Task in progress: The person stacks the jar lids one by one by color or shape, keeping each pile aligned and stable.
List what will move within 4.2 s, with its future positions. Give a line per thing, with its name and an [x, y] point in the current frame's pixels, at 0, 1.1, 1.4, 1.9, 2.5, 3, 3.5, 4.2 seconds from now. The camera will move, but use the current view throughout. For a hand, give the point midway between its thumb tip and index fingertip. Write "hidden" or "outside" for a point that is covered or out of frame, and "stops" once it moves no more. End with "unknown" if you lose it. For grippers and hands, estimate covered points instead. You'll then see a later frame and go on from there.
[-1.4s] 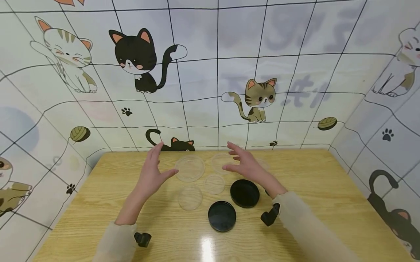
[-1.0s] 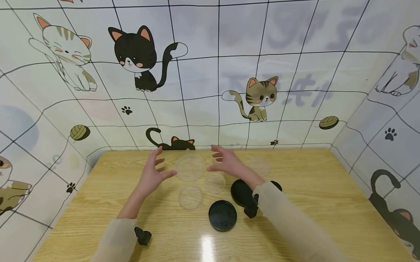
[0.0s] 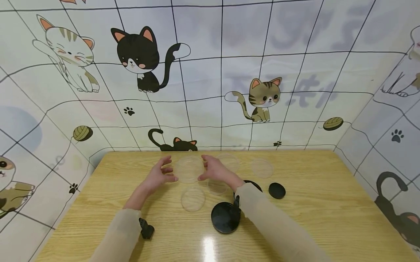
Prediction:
largest clear plastic lid: [190, 169] [188, 170] [190, 168] [194, 176] [197, 201] [197, 223] [195, 237] [192, 239]
left hand: [176, 167] [178, 171] [180, 170] [182, 178] [183, 203] [183, 224] [182, 237] [180, 237]
right hand: [202, 167] [201, 170] [203, 169] [209, 176] [213, 200] [215, 220] [213, 233] [211, 240]

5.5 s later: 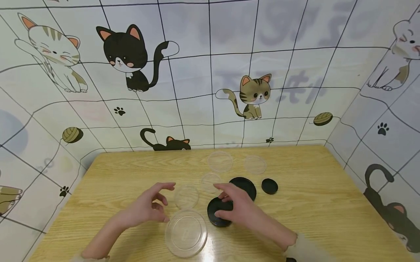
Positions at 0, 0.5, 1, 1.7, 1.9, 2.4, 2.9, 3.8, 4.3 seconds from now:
large clear plastic lid: [220, 161] [220, 161] [220, 161] [216, 160] [216, 160] [216, 160] [214, 160] [190, 204] [182, 228]
left hand: [175, 202] [203, 162] [207, 153] [208, 158] [208, 159] [208, 162] [206, 160] [180, 207] [172, 229]
right hand: [217, 199] [234, 162] [234, 158] [228, 161] [228, 160] [227, 161] [227, 161] [205, 202] [197, 225]

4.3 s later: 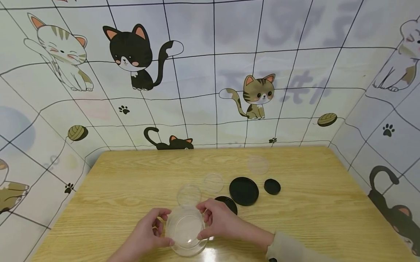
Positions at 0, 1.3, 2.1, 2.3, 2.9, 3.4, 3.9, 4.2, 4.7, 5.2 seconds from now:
left hand: [175, 227] [177, 232] [203, 191] [213, 178] [233, 157] [243, 155] [249, 159] [251, 161] [254, 163] [255, 164]
right hand: [199, 223] [200, 226] [237, 186] [251, 174] [276, 159] [277, 161] [273, 162] [272, 163] [268, 165] [268, 166]

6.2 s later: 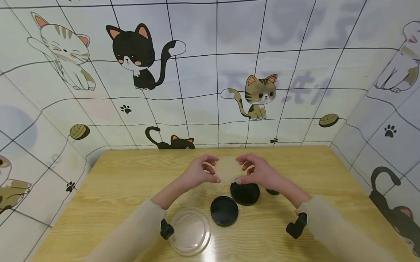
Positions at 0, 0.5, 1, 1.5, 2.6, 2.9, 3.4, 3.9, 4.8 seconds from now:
medium clear plastic lid: [228, 170] [201, 198] [185, 221] [185, 227] [186, 231] stops
left hand: [222, 170] [196, 199] [179, 222] [179, 230] [190, 218] [201, 204] [207, 185] [195, 184] [182, 191]
right hand: [240, 171] [214, 197] [195, 219] [195, 227] [204, 215] [219, 203] [235, 192] [215, 188] [200, 192]

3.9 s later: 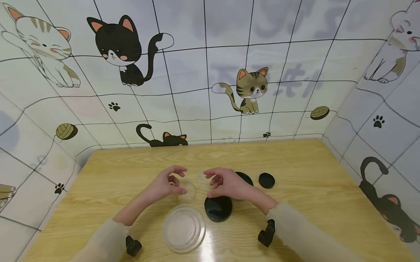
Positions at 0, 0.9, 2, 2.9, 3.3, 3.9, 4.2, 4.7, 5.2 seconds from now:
small clear plastic lid: [185, 192] [183, 192] [181, 190] [177, 221] [178, 226] stops
left hand: [188, 181] [175, 188] [174, 193] [171, 223] [171, 228] stops
right hand: [208, 184] [194, 189] [192, 187] [189, 218] [189, 223] stops

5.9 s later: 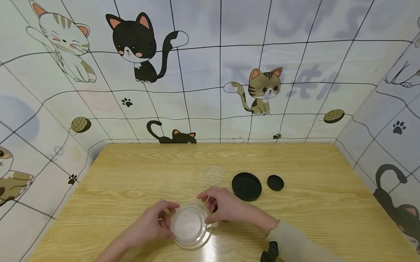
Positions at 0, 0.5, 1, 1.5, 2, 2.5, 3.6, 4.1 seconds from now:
smallest clear plastic lid: [213, 175] [213, 175] [213, 175] [213, 175] [213, 174] [199, 188] [185, 221] [186, 222]
left hand: [180, 221] [192, 178] [206, 171] [208, 173] [208, 174] [194, 189] [181, 223] [181, 223]
right hand: [204, 210] [222, 171] [221, 171] [222, 174] [221, 173] [210, 185] [195, 221] [196, 221]

